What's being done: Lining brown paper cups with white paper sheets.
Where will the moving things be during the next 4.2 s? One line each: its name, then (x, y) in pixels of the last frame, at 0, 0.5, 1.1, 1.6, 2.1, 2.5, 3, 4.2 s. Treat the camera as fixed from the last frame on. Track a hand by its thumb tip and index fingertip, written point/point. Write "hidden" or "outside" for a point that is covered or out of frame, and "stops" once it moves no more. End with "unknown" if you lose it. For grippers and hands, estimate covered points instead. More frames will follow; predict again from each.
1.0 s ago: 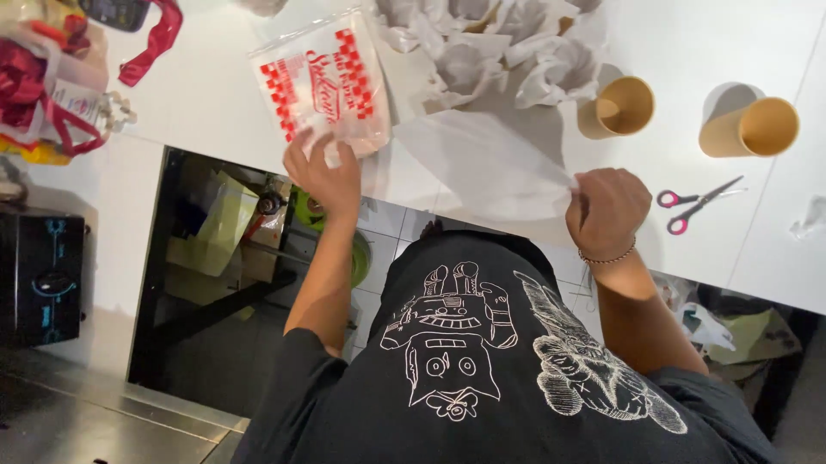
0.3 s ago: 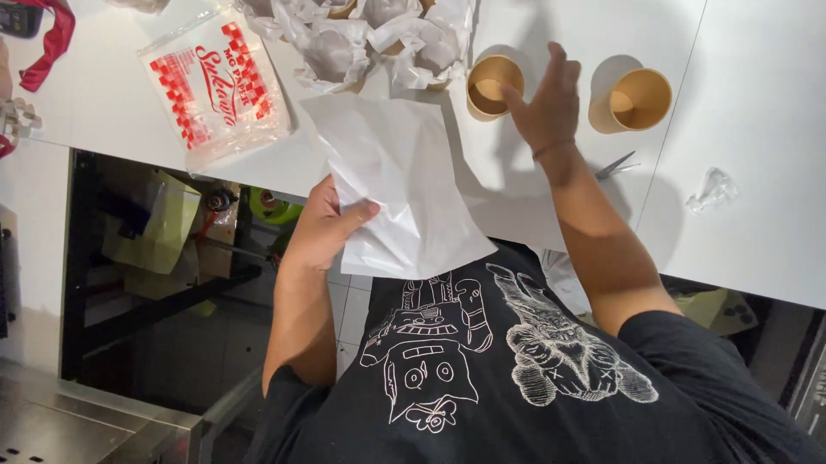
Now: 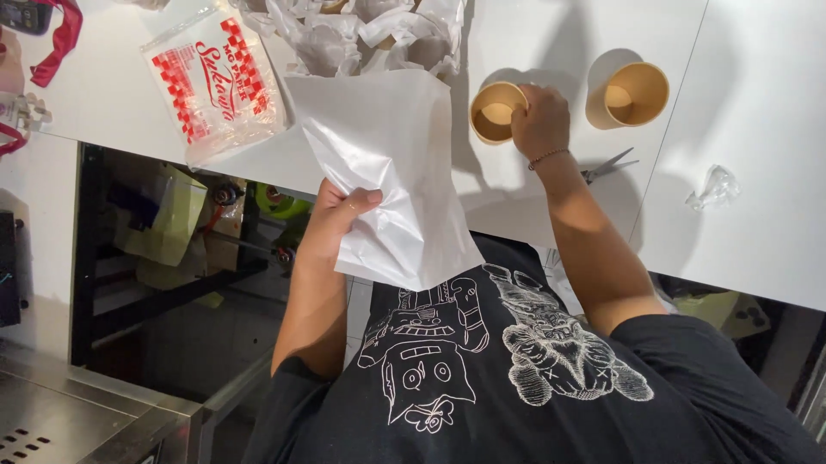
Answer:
white paper sheet: (385, 174) (499, 123) (506, 129) (486, 131) (493, 128) (487, 117) (474, 114) (513, 61)
brown paper cup: (498, 112) (502, 124) (509, 141) (509, 141) (509, 141) hidden hidden (518, 74)
brown paper cup: (629, 95) (629, 95) (629, 95) (533, 133) (586, 119) (521, 126) (509, 134) (597, 94)
left hand: (377, 197)/(363, 194) (451, 135)/(449, 117) (454, 157)/(457, 143) (452, 161)/(453, 153) (451, 155)/(439, 162) (451, 153)/(444, 155) (446, 156)/(440, 157) (534, 94)/(495, 45)
right hand: (525, 108)/(516, 94) (544, 149)/(541, 127) (606, 105)/(663, 66) (524, 148)/(541, 94) (557, 129)/(628, 71) (494, 125)/(505, 81) (485, 146)/(491, 91) (566, 95)/(620, 26)

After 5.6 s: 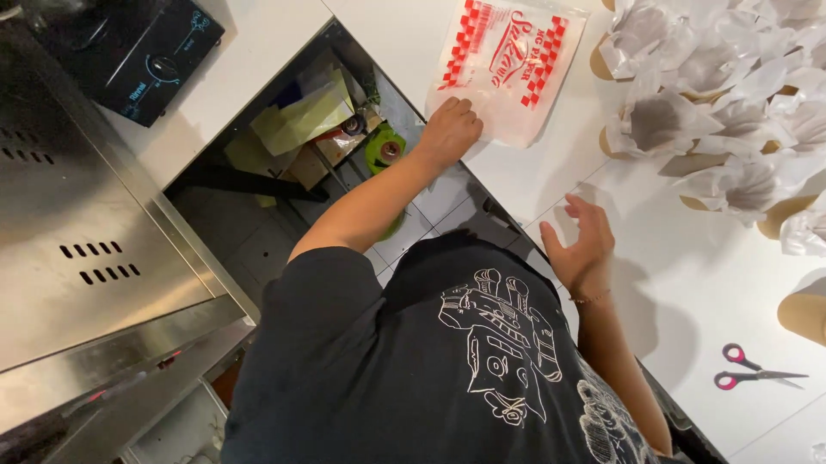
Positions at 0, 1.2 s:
left hand: (476, 120)/(467, 131) (477, 146)/(478, 122)
right hand: (546, 221)/(569, 199) (577, 202)/(555, 192)

